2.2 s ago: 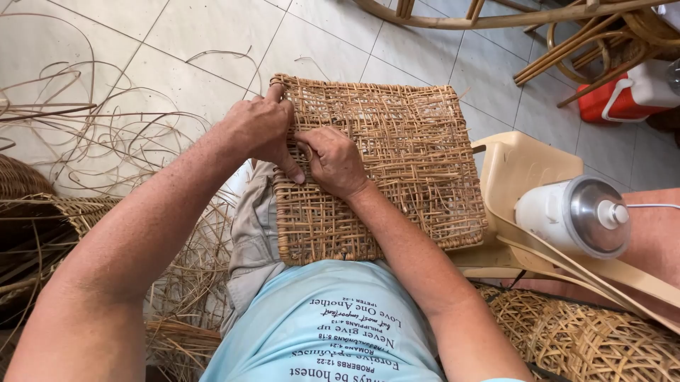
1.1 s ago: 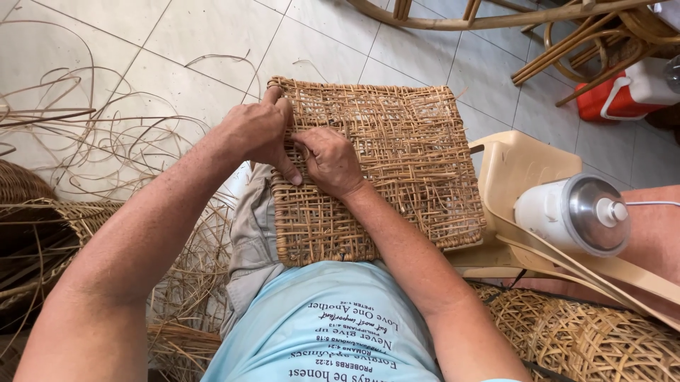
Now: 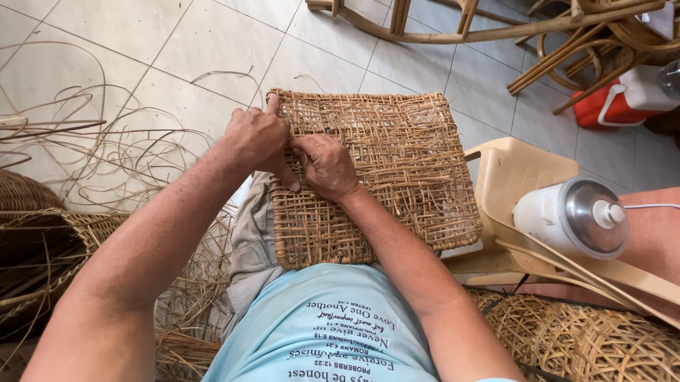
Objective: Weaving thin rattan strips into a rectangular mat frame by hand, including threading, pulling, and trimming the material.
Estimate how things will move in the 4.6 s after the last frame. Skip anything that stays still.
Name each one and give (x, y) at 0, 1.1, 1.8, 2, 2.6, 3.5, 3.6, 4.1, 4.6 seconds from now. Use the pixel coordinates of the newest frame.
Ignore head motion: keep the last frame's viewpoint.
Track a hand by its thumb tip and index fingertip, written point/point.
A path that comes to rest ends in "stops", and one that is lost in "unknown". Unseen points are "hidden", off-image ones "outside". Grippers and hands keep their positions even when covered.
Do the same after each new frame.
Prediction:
left hand: (295, 190)/(269, 141) (294, 167)/(281, 138) (284, 130)/(279, 135) (281, 134)/(271, 142) (289, 143)/(283, 139) (286, 135)/(283, 133) stops

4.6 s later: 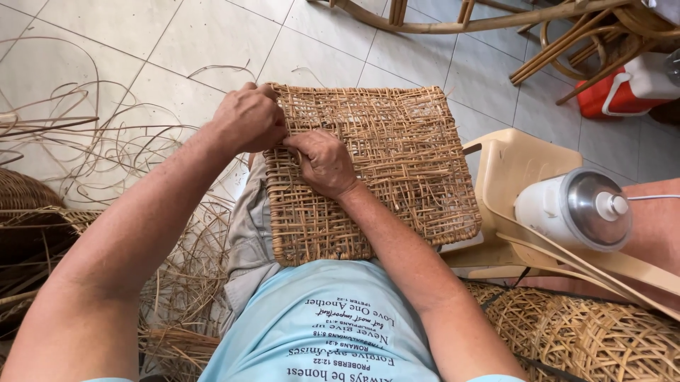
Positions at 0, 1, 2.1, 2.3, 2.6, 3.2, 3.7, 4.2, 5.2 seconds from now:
left hand: (281, 128)/(275, 129) (285, 125)/(277, 130) (272, 90)/(266, 101) (279, 71)/(271, 79) (252, 72)/(248, 77) (275, 101)/(287, 92) (273, 105)/(279, 96) (284, 110)/(282, 110) (260, 212)/(287, 183)
right hand: (293, 146)/(286, 147) (291, 148)/(286, 148) (298, 146)/(285, 129) (306, 145)/(291, 128) (305, 150)/(287, 141) (301, 149)/(287, 143) (297, 147)/(287, 141) (296, 147)/(286, 144) (460, 179)/(466, 163)

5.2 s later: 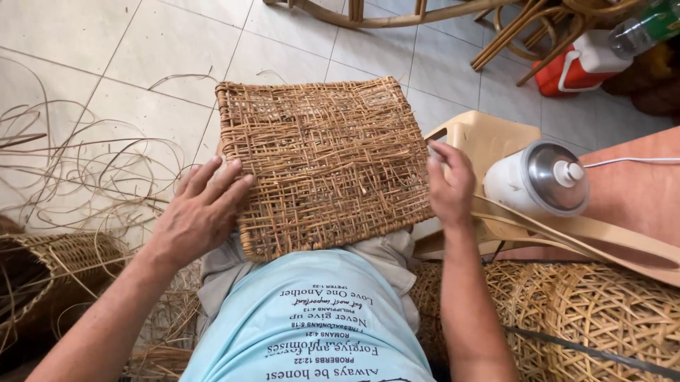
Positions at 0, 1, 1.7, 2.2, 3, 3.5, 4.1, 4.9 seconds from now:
square woven rattan mat: (325, 161) (346, 139) (301, 160) (305, 174) (314, 164) (312, 169) (301, 163) (305, 172)
long thin rattan strip: hidden hidden hidden hidden hidden (44, 267) (46, 239) (206, 300)
left hand: (232, 210)/(256, 177) (254, 49)/(248, 47) (234, 148)/(197, 122) (220, 227)/(206, 199) (28, 240)/(10, 242) (42, 254)/(30, 247) (66, 224)/(83, 214) (338, 304)/(343, 302)
right hand: (422, 157)/(427, 141) (492, 146)/(462, 134) (390, 152)/(398, 141) (394, 198)/(406, 181) (398, 197)/(413, 182) (397, 203)/(409, 186) (394, 201)/(408, 183) (321, 320)/(302, 282)

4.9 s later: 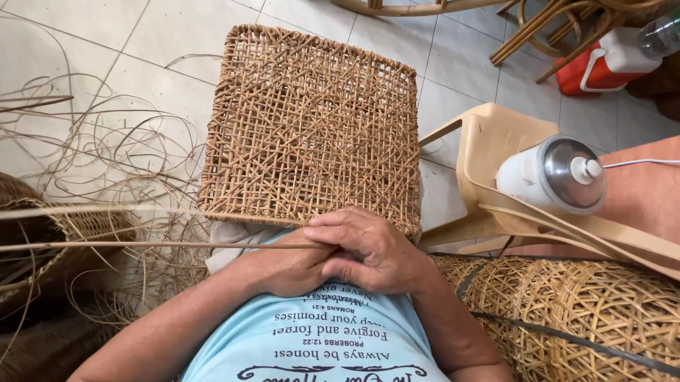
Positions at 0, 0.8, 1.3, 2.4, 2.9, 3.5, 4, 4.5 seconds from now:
long thin rattan strip: (212, 245) (241, 218) (271, 196) hidden (312, 186) (437, 189) (444, 108) (370, 198)
left hand: (340, 262)/(346, 264) (330, 274)/(335, 201) (296, 344)/(336, 279) unknown
right hand: (323, 270)/(306, 235) (341, 228)/(339, 216) (384, 226)/(377, 221) (586, 201)/(565, 198) (348, 269)/(343, 277) (461, 199)/(452, 210) (502, 201)/(521, 163) (447, 223)/(440, 230)

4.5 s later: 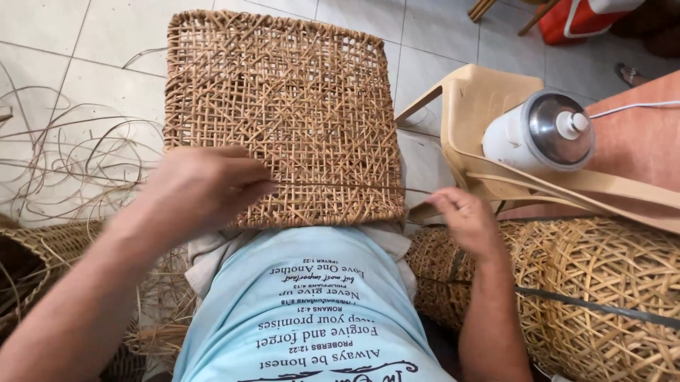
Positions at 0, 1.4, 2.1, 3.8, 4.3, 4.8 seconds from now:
long thin rattan strip: (351, 187) (391, 203) (331, 205) (354, 236) (354, 231) (350, 231)
left hand: (272, 186)/(269, 181) (337, 220)/(330, 222) (317, 213)/(318, 198) (293, 196)/(296, 161) (302, 202)/(302, 176) (311, 220)/(323, 185)
right hand: (434, 202)/(427, 209) (348, 235)/(339, 215) (339, 213)/(328, 221) unknown

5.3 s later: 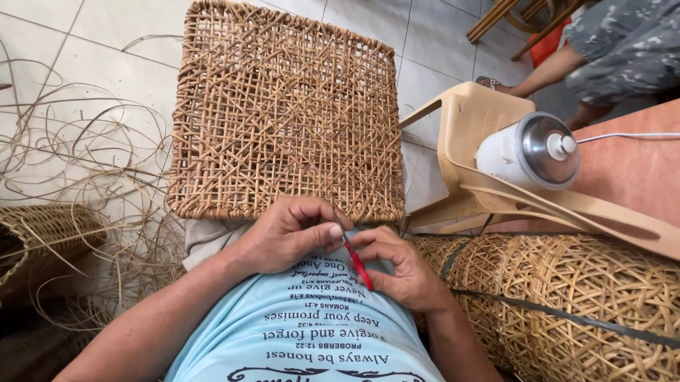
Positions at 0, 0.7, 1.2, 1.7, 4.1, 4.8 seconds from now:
long thin rattan strip: (342, 236) (333, 246) (332, 249) (340, 246) (375, 240) (412, 231)
red-handled scissors: (356, 260) (370, 228) (354, 239) (364, 238) hidden hidden
left hand: (336, 231)/(345, 231) (334, 217)/(340, 187) (338, 228)/(349, 196) (341, 229)/(352, 206) (331, 272)/(314, 268) (319, 276)/(333, 260)
right hand: (354, 279)/(351, 268) (354, 258)/(358, 256) (339, 272)/(348, 254) (354, 259)/(360, 260) (650, 269)/(641, 254) (340, 261)/(339, 261)

